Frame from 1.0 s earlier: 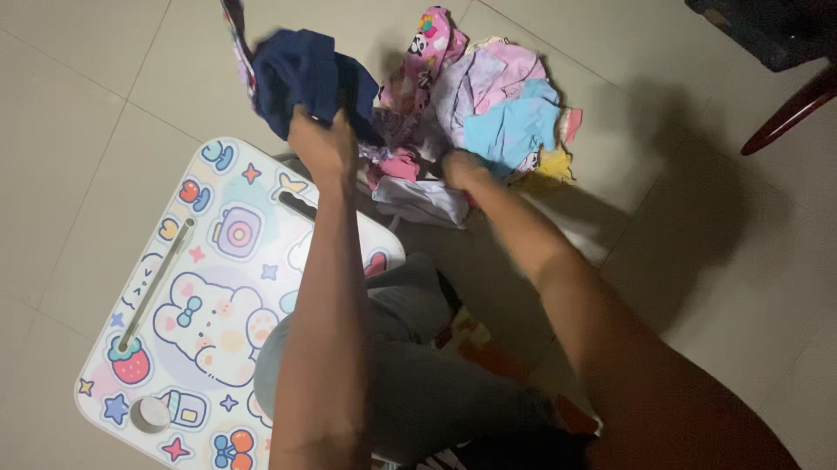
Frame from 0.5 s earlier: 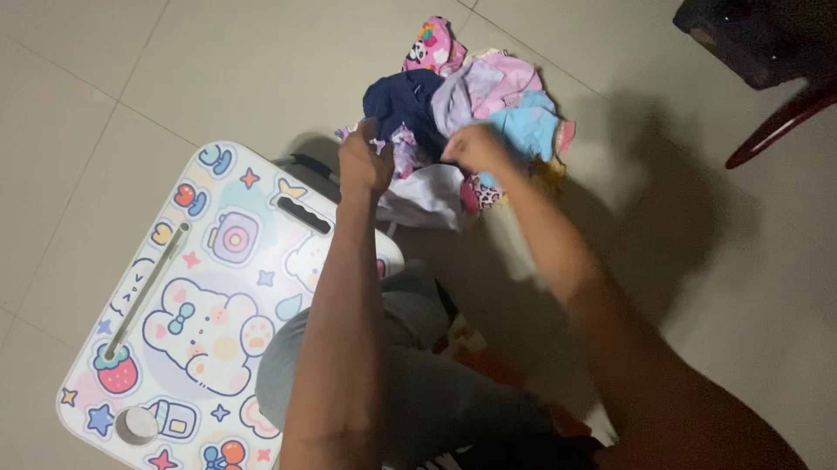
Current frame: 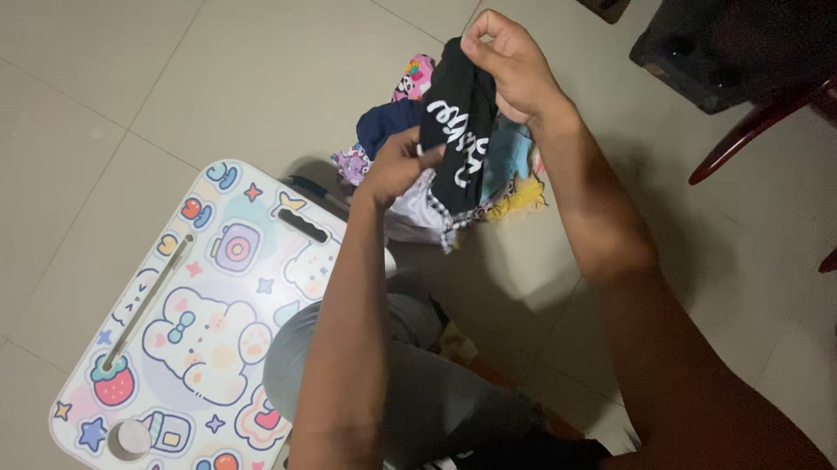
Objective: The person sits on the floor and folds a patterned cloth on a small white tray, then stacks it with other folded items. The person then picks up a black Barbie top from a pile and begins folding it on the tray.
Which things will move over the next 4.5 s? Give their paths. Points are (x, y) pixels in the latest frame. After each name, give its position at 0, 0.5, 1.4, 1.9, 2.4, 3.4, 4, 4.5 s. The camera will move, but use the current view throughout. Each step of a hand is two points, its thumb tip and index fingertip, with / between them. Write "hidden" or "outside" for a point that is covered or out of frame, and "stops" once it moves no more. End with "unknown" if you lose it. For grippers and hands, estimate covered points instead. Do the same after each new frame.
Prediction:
black Barbie top: (459, 128) (391, 100) (226, 319) (226, 260) (237, 263) (252, 257) (243, 261) (233, 266)
left hand: (444, 152)/(444, 135) (344, 127)/(340, 116) (114, 352)/(95, 341) (278, 323)/(269, 316) (277, 311)/(270, 305) (269, 309)/(264, 311) (264, 308)/(260, 307) (242, 301)/(234, 309)
right hand: (468, 45)/(471, 48) (435, 61)/(421, 47) (217, 251)/(182, 247) (301, 220)/(291, 207) (295, 225)/(287, 227) (318, 232)/(304, 229) (266, 220)/(267, 216) (273, 267)/(265, 267)

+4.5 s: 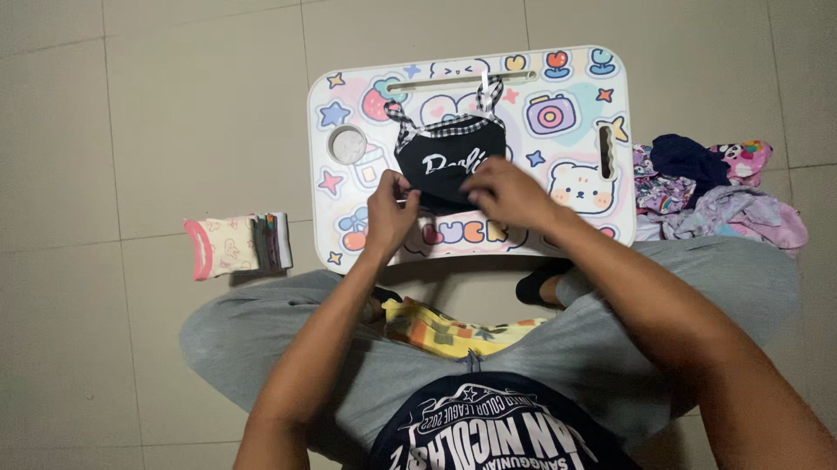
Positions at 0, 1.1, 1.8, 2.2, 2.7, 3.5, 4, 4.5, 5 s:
black Barbie top: (450, 161) (431, 186) (477, 153) (445, 173) (446, 174) (444, 175) (445, 173) (444, 166) (496, 158)
left hand: (417, 189)/(405, 186) (385, 172)/(380, 160) (416, 203)/(421, 177) (408, 194)/(399, 146) (404, 188)/(396, 145) (394, 188)/(385, 150) (395, 190)/(386, 149) (371, 176)/(376, 149) (421, 227)/(450, 194)
right hand: (474, 198)/(465, 188) (506, 220)/(479, 211) (544, 122)/(540, 94) (494, 163)/(480, 143) (488, 157)/(486, 156) (480, 167)/(484, 162) (487, 154)/(488, 153) (538, 156)/(513, 149) (557, 119)/(556, 98)

